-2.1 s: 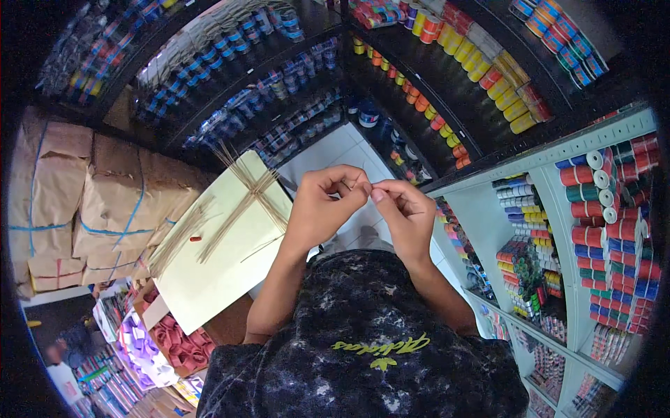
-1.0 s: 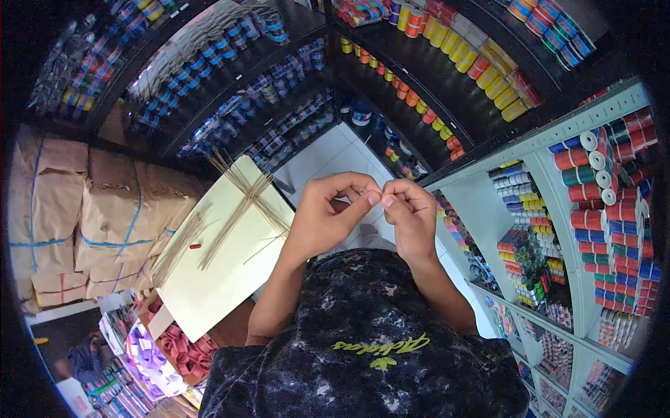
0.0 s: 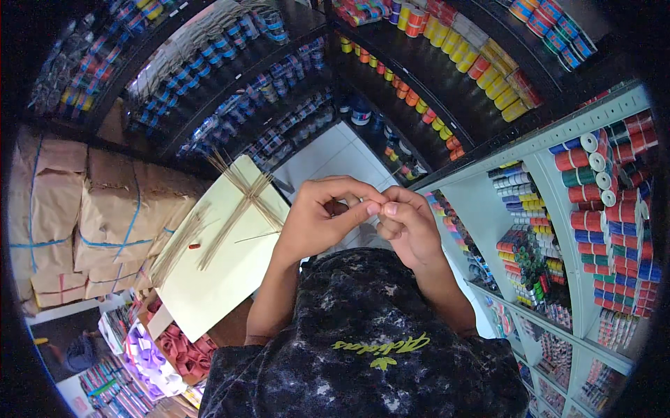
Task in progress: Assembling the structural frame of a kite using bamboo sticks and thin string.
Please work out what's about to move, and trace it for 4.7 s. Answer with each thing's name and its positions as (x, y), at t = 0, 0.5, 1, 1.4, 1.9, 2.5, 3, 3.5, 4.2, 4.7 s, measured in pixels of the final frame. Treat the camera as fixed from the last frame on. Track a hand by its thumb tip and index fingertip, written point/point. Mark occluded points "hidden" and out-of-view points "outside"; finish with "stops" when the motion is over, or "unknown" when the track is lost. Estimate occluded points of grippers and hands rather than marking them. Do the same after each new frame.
thin string: (381, 207) (380, 203) (380, 204) (380, 203) (378, 198) (374, 198) (379, 199) (377, 204) (378, 213) (376, 220)
left hand: (375, 209)/(378, 200) (370, 204)/(371, 197) (366, 199)/(367, 192) (363, 197)/(368, 190) (365, 199)/(364, 195) (369, 198)/(370, 193) (374, 204)/(374, 196) (369, 207)/(369, 196) (368, 216)/(370, 208) (371, 223)/(376, 209)
right hand: (387, 205)/(378, 206) (388, 208)/(388, 212) (387, 216)/(387, 219) (388, 206)/(393, 210) (385, 201)/(390, 206) (375, 203)/(374, 204) (384, 200)/(379, 199) (383, 206)/(379, 207) (381, 213)/(376, 215) (381, 220)/(377, 219)

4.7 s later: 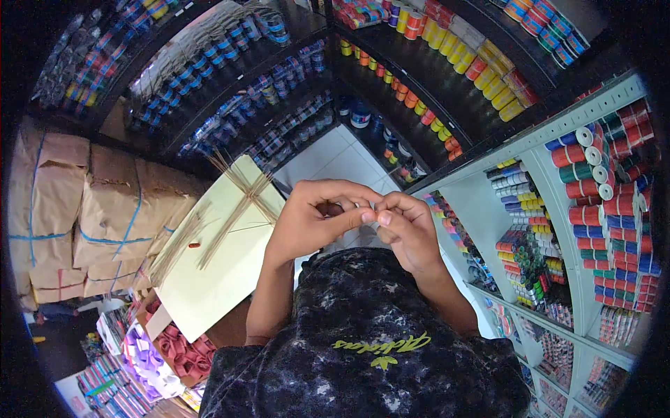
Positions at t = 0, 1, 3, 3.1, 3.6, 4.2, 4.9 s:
bamboo cross kite frame: (308, 225) (305, 226) (305, 216) (305, 216) (305, 211) stops
thin string: (376, 213) (370, 218) (366, 193) (366, 193) (369, 190) (370, 198) (368, 201)
left hand: (370, 216)/(375, 202) (361, 214)/(365, 207) (355, 193)/(357, 189) (356, 192)/(358, 188) (361, 190)/(362, 185) (363, 198)/(369, 186) (358, 203)/(371, 191)
right hand: (380, 214)/(377, 213) (376, 222)/(372, 227) (370, 197)/(372, 196) (368, 197)/(369, 197) (371, 193)/(370, 193) (374, 197)/(373, 200) (373, 201)/(369, 201)

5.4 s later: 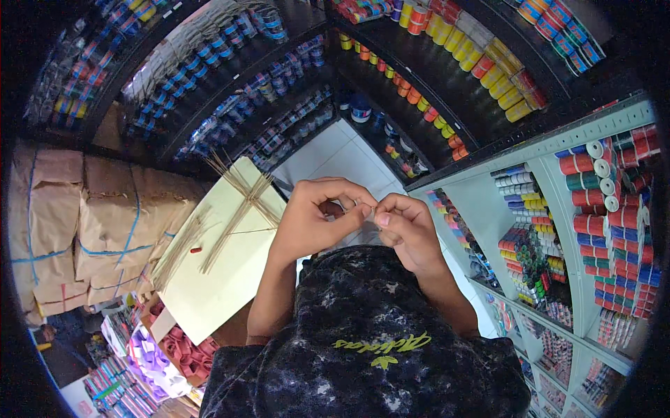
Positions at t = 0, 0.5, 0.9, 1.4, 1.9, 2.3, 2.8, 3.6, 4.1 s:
bamboo cross kite frame: (308, 227) (308, 229) (306, 233) (303, 238) (303, 240) (304, 240) (302, 248) (302, 247) (249, 269)
left hand: (362, 212)/(369, 205) (360, 207)/(365, 200) (362, 217)/(369, 210) (359, 214)/(362, 208) (361, 219)/(364, 213) (362, 220)/(367, 216) (357, 206)/(364, 200) (286, 172)/(293, 169) (219, 161)/(228, 156)
right hand: (380, 217)/(378, 218) (386, 215)/(384, 216) (383, 209)/(382, 208) (388, 212)/(390, 196) (383, 210)/(384, 202) (381, 211)/(381, 201) (378, 218)/(379, 193) (437, 160)/(433, 155) (410, 189)/(412, 159)

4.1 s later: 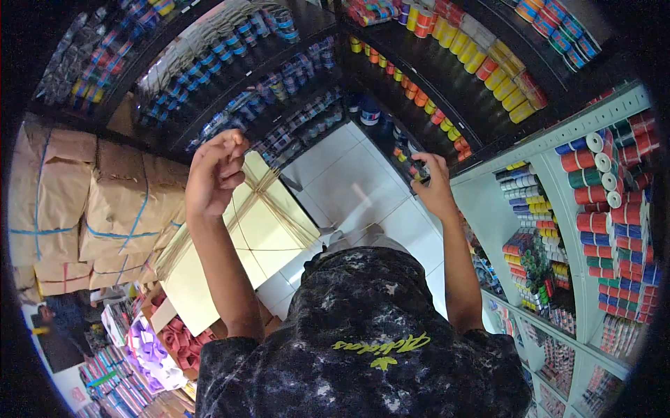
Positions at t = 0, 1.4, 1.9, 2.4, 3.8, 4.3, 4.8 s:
bamboo cross kite frame: (250, 249) (275, 217) (243, 184) (305, 190) (329, 192) (314, 191) (287, 194)
thin string: hidden (373, 206) (358, 195) (338, 180) (334, 190) (350, 188) (352, 190)
left hand: (229, 143)/(238, 140) (280, 240)/(289, 234) (243, 176)/(247, 170) (310, 181)/(312, 174) (328, 197)/(332, 183) (315, 191)/(309, 167) (286, 195)/(285, 172)
right hand: (413, 186)/(416, 156) (427, 163)/(416, 158) (401, 152)/(399, 148) (355, 174)/(356, 168) (338, 192)/(342, 186) (371, 184)/(375, 185) (393, 183)/(396, 187)

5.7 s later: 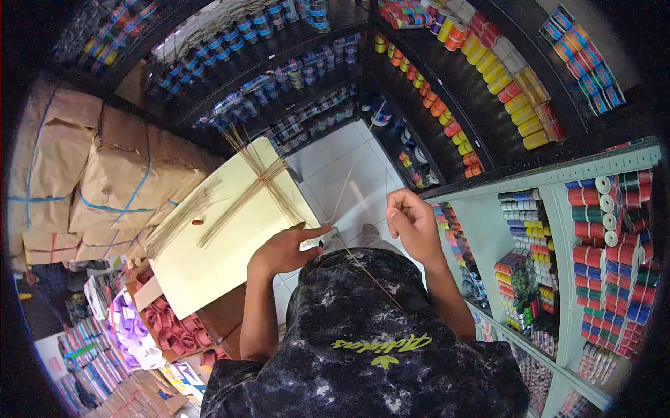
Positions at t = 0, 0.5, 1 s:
bamboo cross kite frame: (330, 229) (328, 229) (314, 231)
thin string: (363, 216) (361, 217) (380, 222)
left hand: (321, 252)/(329, 233) (378, 287)/(388, 284) (383, 251)/(395, 246)

